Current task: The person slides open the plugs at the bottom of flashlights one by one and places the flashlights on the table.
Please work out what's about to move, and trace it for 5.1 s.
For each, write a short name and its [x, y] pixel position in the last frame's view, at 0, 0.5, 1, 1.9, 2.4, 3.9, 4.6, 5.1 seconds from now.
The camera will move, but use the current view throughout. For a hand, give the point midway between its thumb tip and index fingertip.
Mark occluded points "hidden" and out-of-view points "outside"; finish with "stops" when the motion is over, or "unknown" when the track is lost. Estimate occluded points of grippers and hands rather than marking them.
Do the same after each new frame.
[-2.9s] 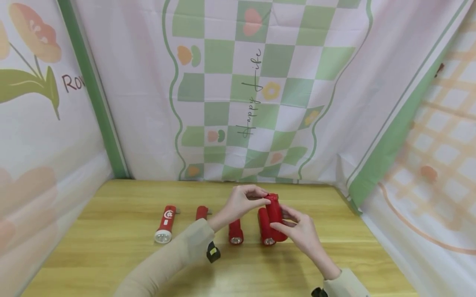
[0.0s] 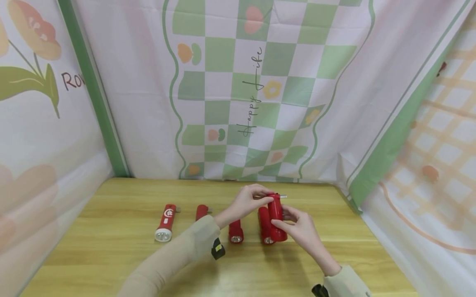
red flashlight: [277, 217] [280, 217] [284, 218] [287, 217] [289, 219] [295, 222] stops
left hand: [283, 196] [288, 195] [293, 196] [295, 196] [297, 198] [303, 205] [302, 206] [298, 209]
right hand: [285, 212] [289, 212] [292, 213] [296, 212] [298, 214] [305, 218] stops

